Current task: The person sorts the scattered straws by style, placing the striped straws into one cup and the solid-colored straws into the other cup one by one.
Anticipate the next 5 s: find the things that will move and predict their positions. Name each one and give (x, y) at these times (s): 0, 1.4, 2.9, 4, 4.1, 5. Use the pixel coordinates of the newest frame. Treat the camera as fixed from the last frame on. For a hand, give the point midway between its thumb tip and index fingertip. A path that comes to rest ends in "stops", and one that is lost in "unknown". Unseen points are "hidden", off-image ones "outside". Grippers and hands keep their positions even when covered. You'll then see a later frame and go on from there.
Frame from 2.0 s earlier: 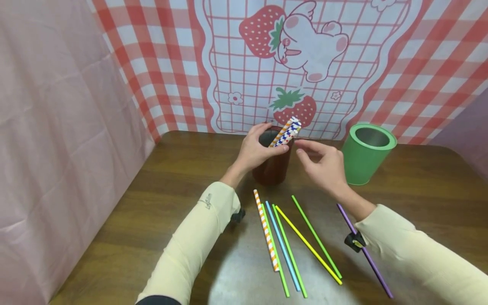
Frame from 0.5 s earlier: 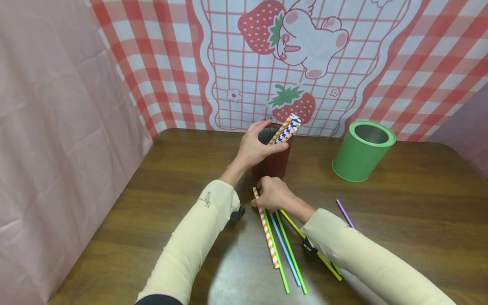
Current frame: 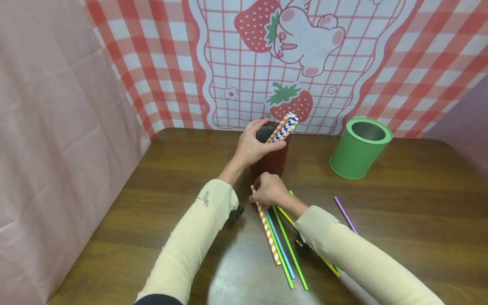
orange and white striped straw: (265, 225) (265, 225) (273, 218) (306, 96) (307, 85) (303, 94)
right hand: (259, 195) (259, 191) (273, 176) (332, 63) (333, 64) (319, 71)

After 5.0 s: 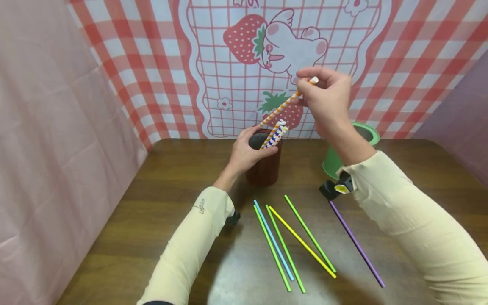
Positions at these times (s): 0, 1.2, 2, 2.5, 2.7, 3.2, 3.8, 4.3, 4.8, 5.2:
orange and white striped straw: (288, 102) (271, 133) (268, 139) (268, 139) (268, 139) (269, 143) stops
left hand: (272, 137) (272, 137) (272, 137) (272, 137) (272, 137) (272, 137) (272, 135) (270, 133) (263, 141) (256, 181)
right hand: (301, 79) (282, 114) (278, 124) (278, 125) (279, 126) (295, 150) (356, 162) (382, 144) (377, 135) (364, 134)

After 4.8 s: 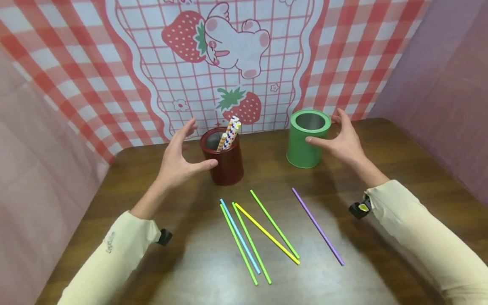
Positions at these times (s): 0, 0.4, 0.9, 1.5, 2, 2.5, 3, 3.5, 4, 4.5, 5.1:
green straw: (239, 244) (239, 244) (239, 244) (242, 240) (257, 233) (270, 226) (280, 226) (283, 224) (269, 219) (262, 219) (263, 218)
light blue straw: (240, 236) (240, 236) (240, 236) (241, 232) (258, 226) (272, 221) (282, 222) (284, 221) (272, 219) (266, 218) (267, 216)
green straw: (252, 243) (252, 243) (252, 243) (248, 241) (263, 236) (275, 232) (286, 233) (291, 235) (271, 232) stops
yellow straw: (268, 234) (268, 234) (268, 234) (263, 233) (273, 228) (280, 227) (296, 227) (299, 228) (276, 225) stops
green straw: (274, 225) (274, 225) (274, 225) (274, 225) (272, 222) (292, 214) (303, 212) (304, 215) (284, 213) stops
purple straw: (318, 226) (318, 226) (318, 226) (318, 226) (318, 226) (318, 226) (318, 226) (311, 227) (281, 228) (277, 228) (277, 229)
left hand: (212, 140) (211, 182) (224, 219) (238, 213) (256, 205) (272, 197) (294, 186) (305, 185) (294, 191) (288, 197) (282, 201)
right hand: (327, 122) (317, 122) (312, 121) stops

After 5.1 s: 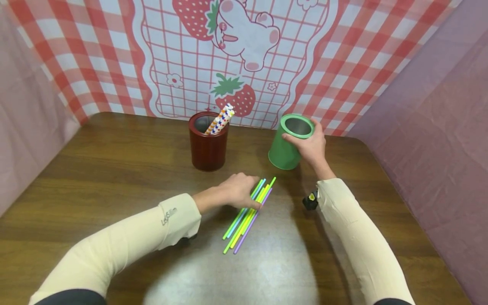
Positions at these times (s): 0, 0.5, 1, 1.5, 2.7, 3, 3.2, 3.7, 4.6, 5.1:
green straw: (242, 209) (242, 209) (238, 206) (238, 207) (276, 135) (285, 113) (287, 104) (286, 92) (284, 111) (278, 117)
left hand: (264, 196) (256, 192) (253, 191) (257, 196) (291, 103) (296, 81) (296, 71) (289, 57) (284, 87) (282, 108)
right hand: (301, 127) (301, 127) (302, 127) (302, 127) (301, 128) (299, 129) (296, 127) (290, 132) (288, 122) (293, 121)

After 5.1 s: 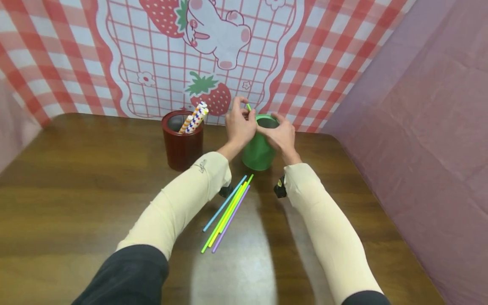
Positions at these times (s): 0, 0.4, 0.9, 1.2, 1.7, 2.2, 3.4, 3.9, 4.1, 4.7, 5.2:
light blue straw: (225, 203) (225, 203) (225, 203) (225, 203) (222, 200) (230, 180) (245, 84) (246, 88) (247, 93) (249, 107) (252, 114)
left hand: (256, 106) (251, 113) (246, 169) (239, 180) (240, 182) (250, 158) (240, 53) (241, 61) (242, 69) (249, 93) (256, 106)

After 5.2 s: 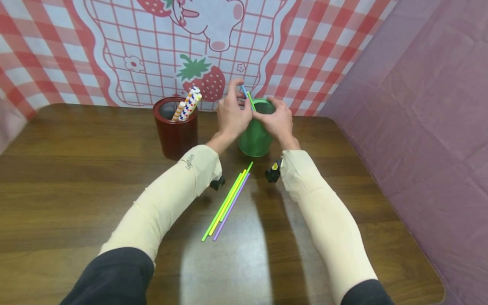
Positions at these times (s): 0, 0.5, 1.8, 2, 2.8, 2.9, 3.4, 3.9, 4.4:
green straw: (236, 192) (236, 192) (235, 189) (235, 188) (228, 164) (228, 158) (238, 124) (244, 91) (240, 68)
left hand: (251, 91) (249, 97) (252, 175) (251, 173) (249, 157) (251, 150) (256, 92) (250, 54) (236, 34)

